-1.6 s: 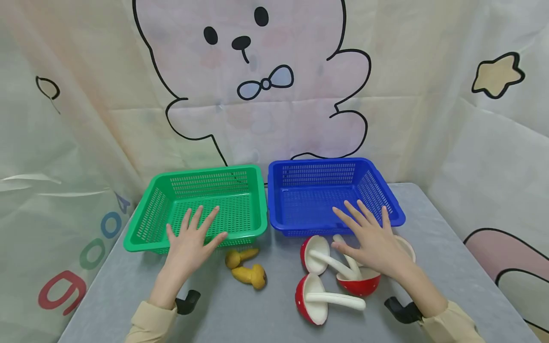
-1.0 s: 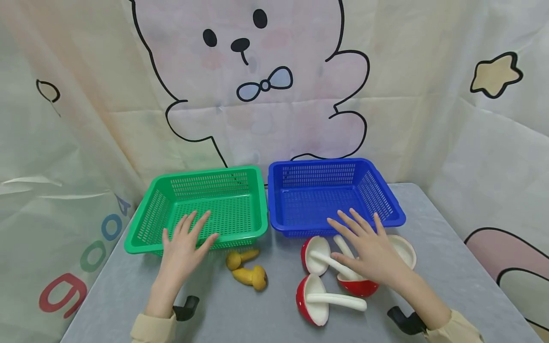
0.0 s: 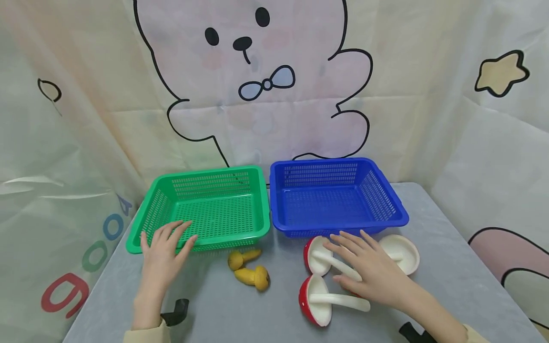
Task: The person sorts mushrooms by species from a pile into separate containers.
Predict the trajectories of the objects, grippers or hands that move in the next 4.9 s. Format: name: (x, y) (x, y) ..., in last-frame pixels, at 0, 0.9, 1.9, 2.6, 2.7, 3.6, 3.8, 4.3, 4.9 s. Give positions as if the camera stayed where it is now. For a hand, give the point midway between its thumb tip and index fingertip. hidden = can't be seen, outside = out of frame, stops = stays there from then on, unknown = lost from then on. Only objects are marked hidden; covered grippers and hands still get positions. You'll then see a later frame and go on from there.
red-capped toy mushroom with white stem: (321, 299) (321, 299) (317, 298) (310, 283) (306, 275) (259, 228) (250, 219) (227, 205) (224, 207)
left hand: (195, 233) (180, 245) (174, 249) (176, 245) stops
right hand: (332, 263) (329, 293) (331, 300) (325, 286) (322, 279) (276, 231) (265, 220) (242, 205) (237, 207)

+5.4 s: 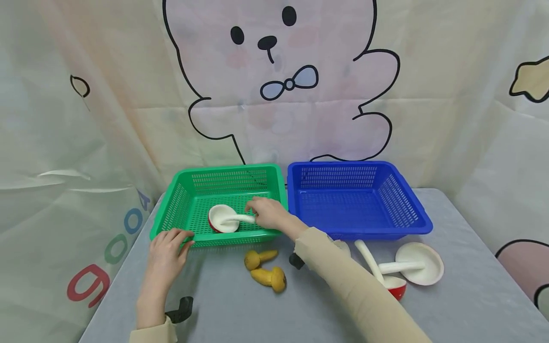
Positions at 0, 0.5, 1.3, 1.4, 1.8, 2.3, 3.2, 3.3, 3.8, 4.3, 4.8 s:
red-capped toy mushroom with white stem: (226, 219) (209, 225) stops
red-capped toy mushroom with white stem: (341, 250) (341, 250) (341, 250) (341, 250) (341, 250) (341, 250) (344, 264) (343, 265) (341, 263) (329, 257) (312, 242)
right hand: (255, 214) (261, 216) (301, 226) (305, 228) (326, 240) (341, 257) (348, 266) (348, 266) (347, 265) (338, 261) (320, 245)

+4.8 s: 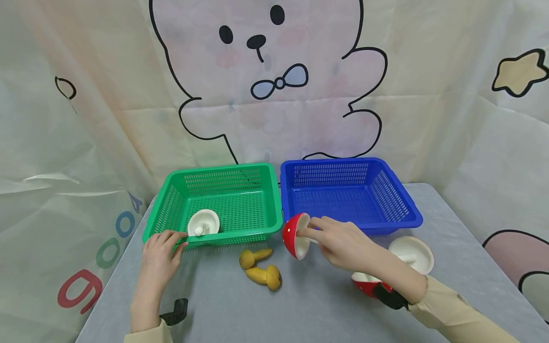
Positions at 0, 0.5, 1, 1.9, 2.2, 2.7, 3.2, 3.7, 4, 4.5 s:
red-capped toy mushroom with white stem: (300, 236) (269, 207) (243, 190) (236, 208) (231, 221) stops
right hand: (312, 242) (283, 213) (254, 193) (248, 208) (250, 208) (266, 208) (287, 212) (310, 226) (324, 235) (346, 249)

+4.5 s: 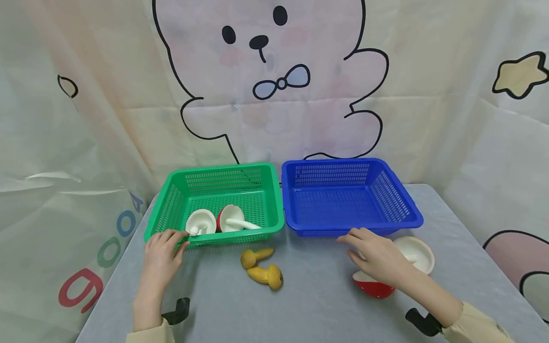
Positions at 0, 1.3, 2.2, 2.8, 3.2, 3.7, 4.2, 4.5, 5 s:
red-capped toy mushroom with white stem: (373, 282) (373, 279) (367, 281) (355, 273) (345, 266) (330, 257) (309, 241) (294, 225) (271, 210)
right hand: (347, 249) (360, 253) (353, 260) (341, 254) (331, 248) (315, 237) (296, 221) (283, 205) (260, 188)

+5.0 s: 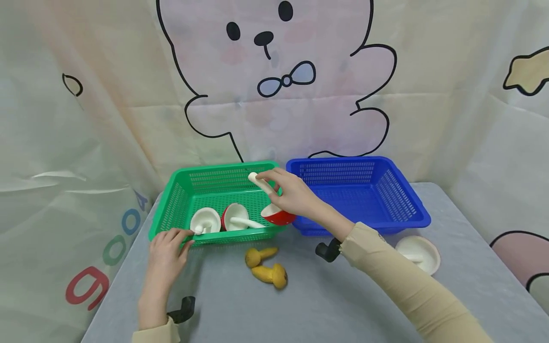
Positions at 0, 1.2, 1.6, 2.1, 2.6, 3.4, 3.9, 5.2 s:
red-capped toy mushroom with white stem: (278, 210) (262, 211) stops
right hand: (265, 187) (254, 191) (251, 189) (259, 185) (276, 185) (310, 213) (338, 229) (391, 259)

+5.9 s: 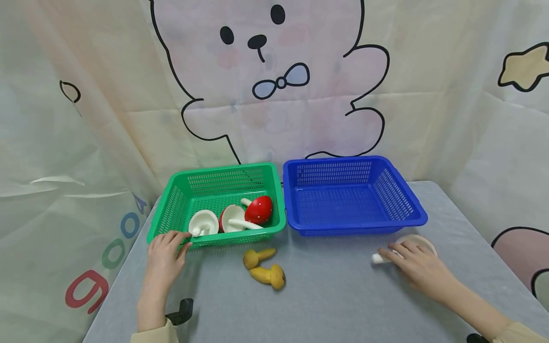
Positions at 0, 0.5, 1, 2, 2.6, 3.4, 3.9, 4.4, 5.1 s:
red-capped toy mushroom with white stem: (410, 255) (409, 254) (403, 254) (372, 248) (332, 222) (284, 188) (262, 180) (258, 181) (256, 188)
right hand: (394, 258) (393, 256) (385, 255) (357, 251) (319, 230) (275, 188) (252, 180) (247, 183) (247, 183)

